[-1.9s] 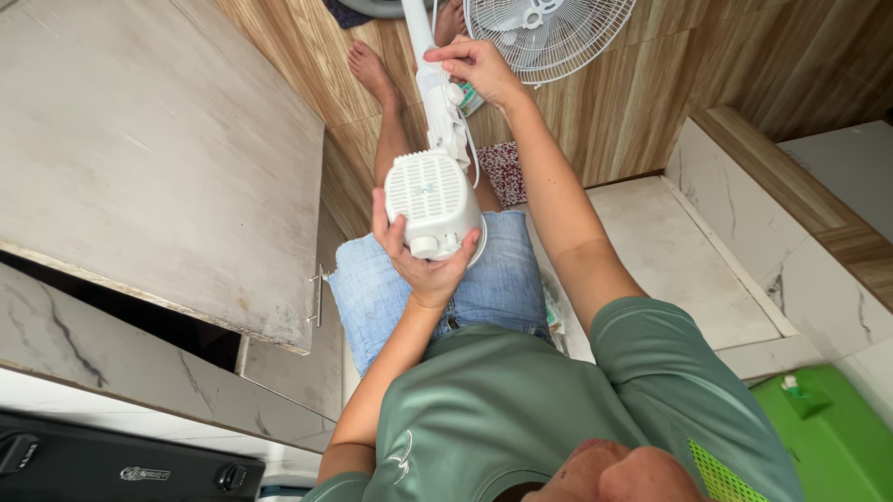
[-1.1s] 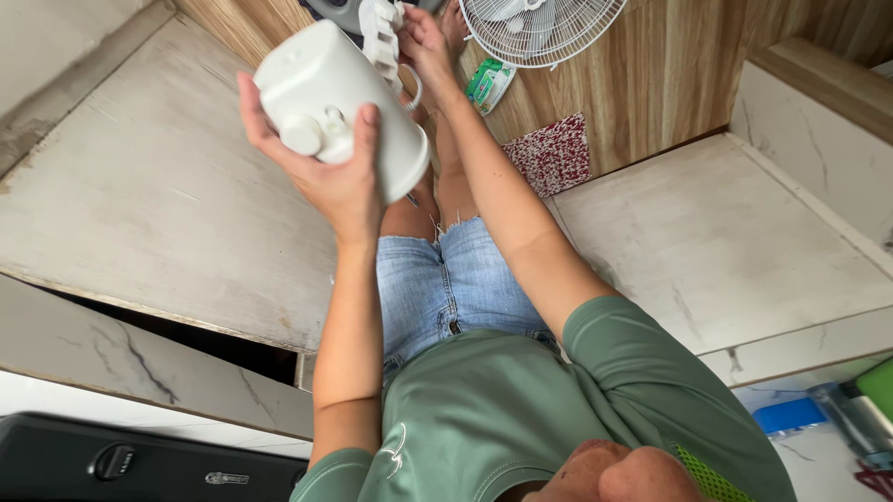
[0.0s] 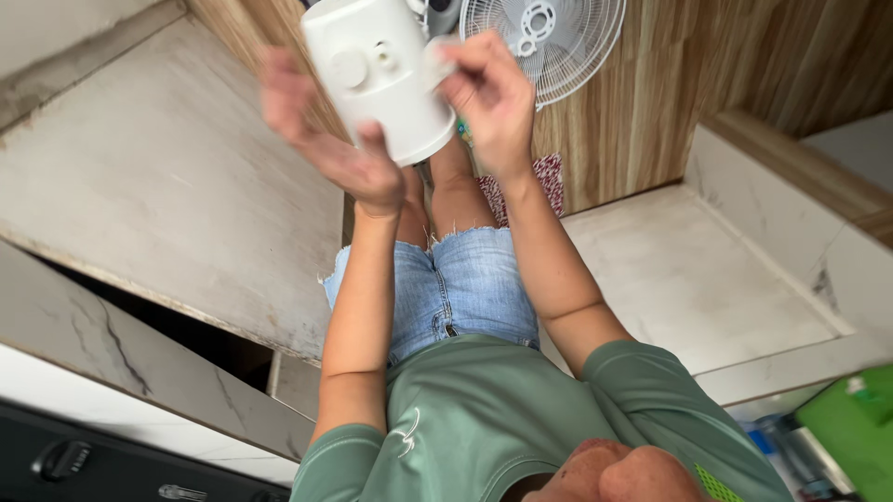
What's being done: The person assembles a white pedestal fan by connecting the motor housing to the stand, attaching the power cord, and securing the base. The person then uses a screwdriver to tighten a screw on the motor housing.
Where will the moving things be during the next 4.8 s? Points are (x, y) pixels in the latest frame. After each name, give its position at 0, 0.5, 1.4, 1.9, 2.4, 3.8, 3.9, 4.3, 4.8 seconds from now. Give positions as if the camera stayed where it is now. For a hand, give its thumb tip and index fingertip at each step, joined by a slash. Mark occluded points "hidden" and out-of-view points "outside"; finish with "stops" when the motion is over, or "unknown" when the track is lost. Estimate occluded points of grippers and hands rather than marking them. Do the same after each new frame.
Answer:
white pedestal fan (motor housing, pole and grey base): (381, 77) (316, 124) (341, 107) (338, 96) (336, 92) (296, 90) (294, 97) (291, 92) (297, 89)
crumpled white wet wipe: (438, 61) (267, 154) (369, 58) (369, 34) (363, 32) (355, 59) (324, 64) (260, 113) (267, 95)
left hand: (382, 118)/(307, 76) (272, 163)/(249, 152) (366, 70)/(359, 44) (367, 74)/(371, 38) (364, 71)/(364, 38) (350, 61)/(343, 45) (321, 68)/(315, 49) (292, 143)/(268, 115) (297, 131)/(282, 107)
right hand: (441, 87)/(438, 64) (298, 152)/(305, 74) (338, 139)/(366, 54) (333, 131)/(366, 53) (332, 130)/(364, 55) (294, 127)/(312, 58) (292, 128)/(307, 60) (311, 104)/(304, 50) (317, 98)/(311, 45)

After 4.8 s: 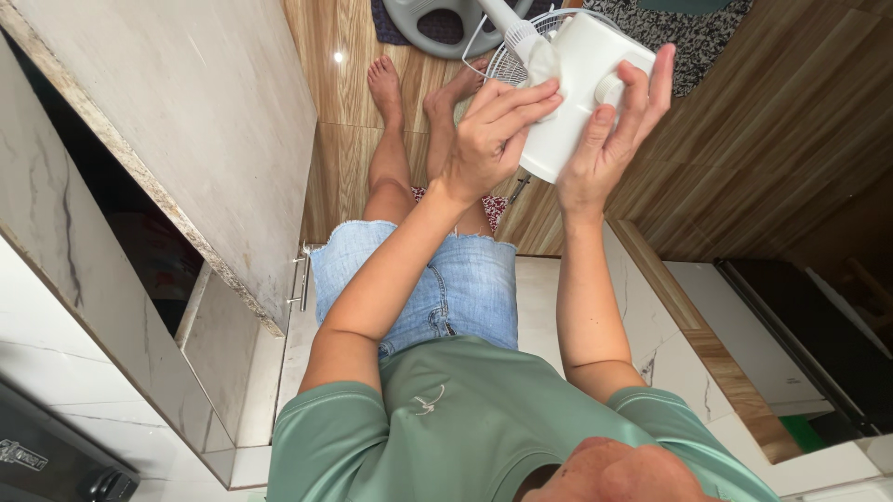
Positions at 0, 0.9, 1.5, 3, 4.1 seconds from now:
white pedestal fan (motor housing, pole and grey base): (579, 86) (570, 82) (561, 87) (515, 218) (521, 214)
crumpled white wet wipe: (543, 72) (542, 114) (571, 132) (477, 99) (518, 136)
left hand: (532, 115)/(560, 93) (514, 171)/(550, 141) (552, 186)/(570, 153) (475, 110)/(477, 97) (497, 146)/(514, 141)
right hand: (608, 110)/(621, 63) (613, 121)/(637, 49) (636, 141)/(618, 58) (474, 249)/(557, 227) (470, 250)/(557, 228)

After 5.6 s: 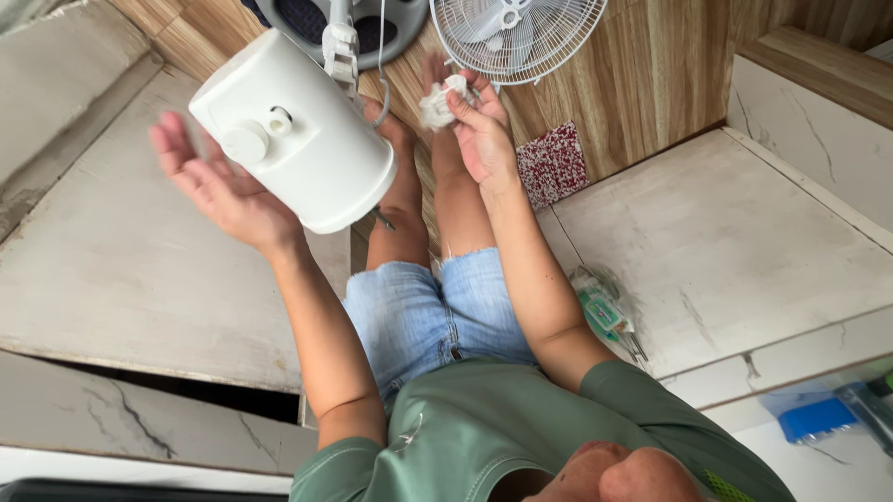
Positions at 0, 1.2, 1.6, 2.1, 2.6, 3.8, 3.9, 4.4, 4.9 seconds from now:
white pedestal fan (motor housing, pole and grey base): (293, 128) (277, 205) (256, 207) (270, 225) (296, 235) (251, 108) (248, 123) (306, 109) (372, 80)
crumpled white wet wipe: (442, 102) (368, 137) (383, 149) (383, 133) (405, 140) (394, 103) (407, 109) (364, 167) hidden
left hand: (205, 155)/(166, 123) (356, 185)/(315, 142) (369, 152)/(348, 121) (368, 148)/(353, 118) (370, 159)/(358, 131) (325, 74)/(329, 61) (331, 83)/(335, 73) (367, 124)/(367, 99) (376, 135)/(377, 113)
right hand: (454, 98)/(462, 80) (373, 138)/(375, 140) (390, 151)/(392, 157) (395, 136)/(396, 136) (401, 138)/(412, 147) (393, 92)/(390, 94) (406, 100)/(406, 104) (361, 162)/(359, 171) (387, 166)/(388, 173)

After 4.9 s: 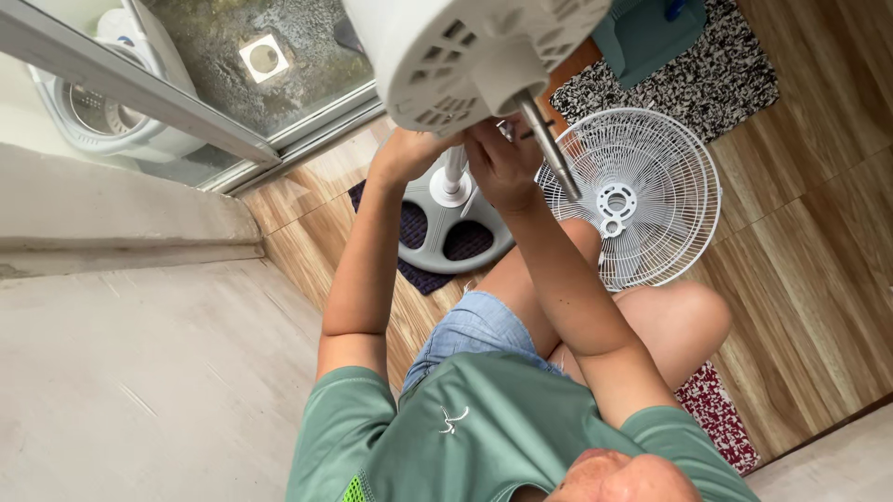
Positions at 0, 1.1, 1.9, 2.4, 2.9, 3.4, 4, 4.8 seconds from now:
white pedestal fan (motor housing, pole and grey base): (467, 53) (564, 71) (573, 76) (585, 79) (575, 81) (574, 84) (586, 95) (548, 111)
crumpled white wet wipe: hidden (456, 149) (434, 144) (445, 131) (447, 135) (445, 139) (458, 161) (460, 160)
left hand: (461, 127)/(466, 115) (456, 157)/(451, 147) (445, 145)/(438, 131) (450, 136)/(439, 129) (454, 138)/(444, 134) (452, 137)/(441, 136) (446, 164)/(448, 159) (431, 106)/(459, 108)
right hand: (469, 130)/(470, 120) (471, 155)/(472, 148) (486, 123)/(479, 100) (493, 124)/(484, 102) (487, 121)/(476, 92) (483, 122)/(475, 93) (488, 150)/(495, 128) (467, 160)/(480, 148)

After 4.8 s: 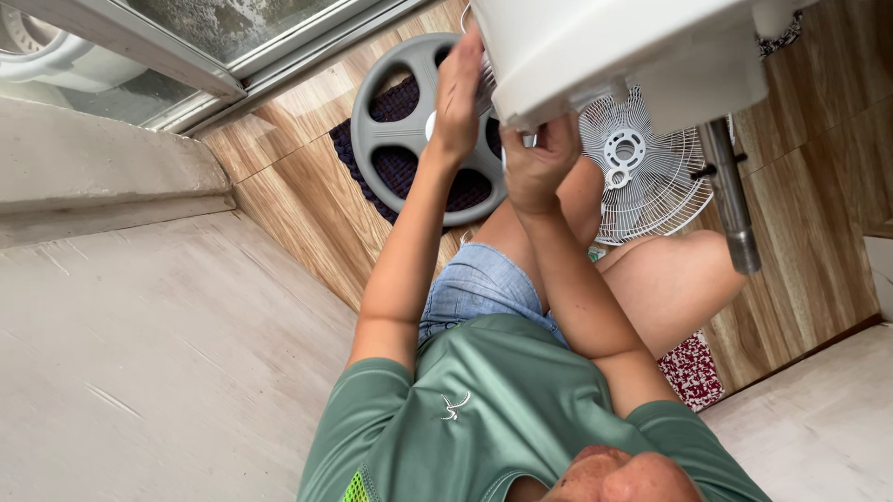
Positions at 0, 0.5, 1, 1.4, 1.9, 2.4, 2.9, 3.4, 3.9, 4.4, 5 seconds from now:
white pedestal fan (motor housing, pole and grey base): (628, 56) (646, 61) (646, 60) (645, 58) (644, 61) (646, 61) (647, 58) (635, 41) (659, 37) (668, 38) (670, 36)
left hand: (478, 44)/(506, 46) (479, 36)/(529, 26) (479, 38)/(526, 44) (476, 41)/(528, 28) (475, 43)/(526, 29) (476, 42)/(527, 34) (477, 39)/(526, 36) (479, 38)/(510, 66) (483, 41)/(528, 27) (477, 41)/(522, 50) (481, 35)/(532, 39)
right hand: (508, 115)/(526, 100) (512, 105)/(539, 96) (510, 107)/(531, 99) (518, 106)/(529, 100) (509, 117)/(519, 112) (528, 122)/(539, 110) (510, 114)/(517, 107) (498, 107)/(521, 100) (505, 103)/(522, 96) stops

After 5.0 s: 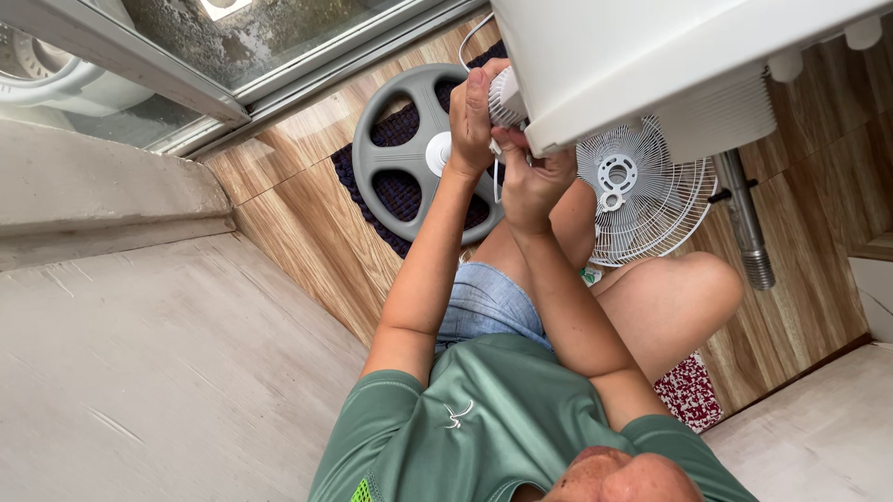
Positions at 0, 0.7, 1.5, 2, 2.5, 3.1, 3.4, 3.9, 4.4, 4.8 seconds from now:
white pedestal fan (motor housing, pole and grey base): (649, 72) (659, 71) (648, 65) (648, 68) (661, 69) (673, 65) (674, 63) (655, 50) (649, 36) (650, 35)
crumpled white wet wipe: (498, 145) (481, 145) (487, 127) (478, 143) (503, 122) (482, 136) (481, 119) (472, 112) (463, 107) (448, 88)
left hand: (474, 74)/(522, 76) (472, 71)/(521, 72) (490, 137)/(483, 119) (498, 129)/(488, 118) (495, 126)/(494, 119) (472, 133)/(477, 126) (485, 127)/(479, 123) (480, 119)/(475, 113) (483, 95)/(480, 92) (469, 73)/(471, 72)
right hand: (499, 128)/(514, 126) (501, 124)/(496, 123) (525, 133)/(511, 125) (512, 109)/(502, 95) (535, 91)/(503, 73) (530, 120)/(513, 73) (522, 115)/(510, 63) (523, 113)/(535, 16) (550, 106)/(526, 40) (531, 107)/(532, 14)

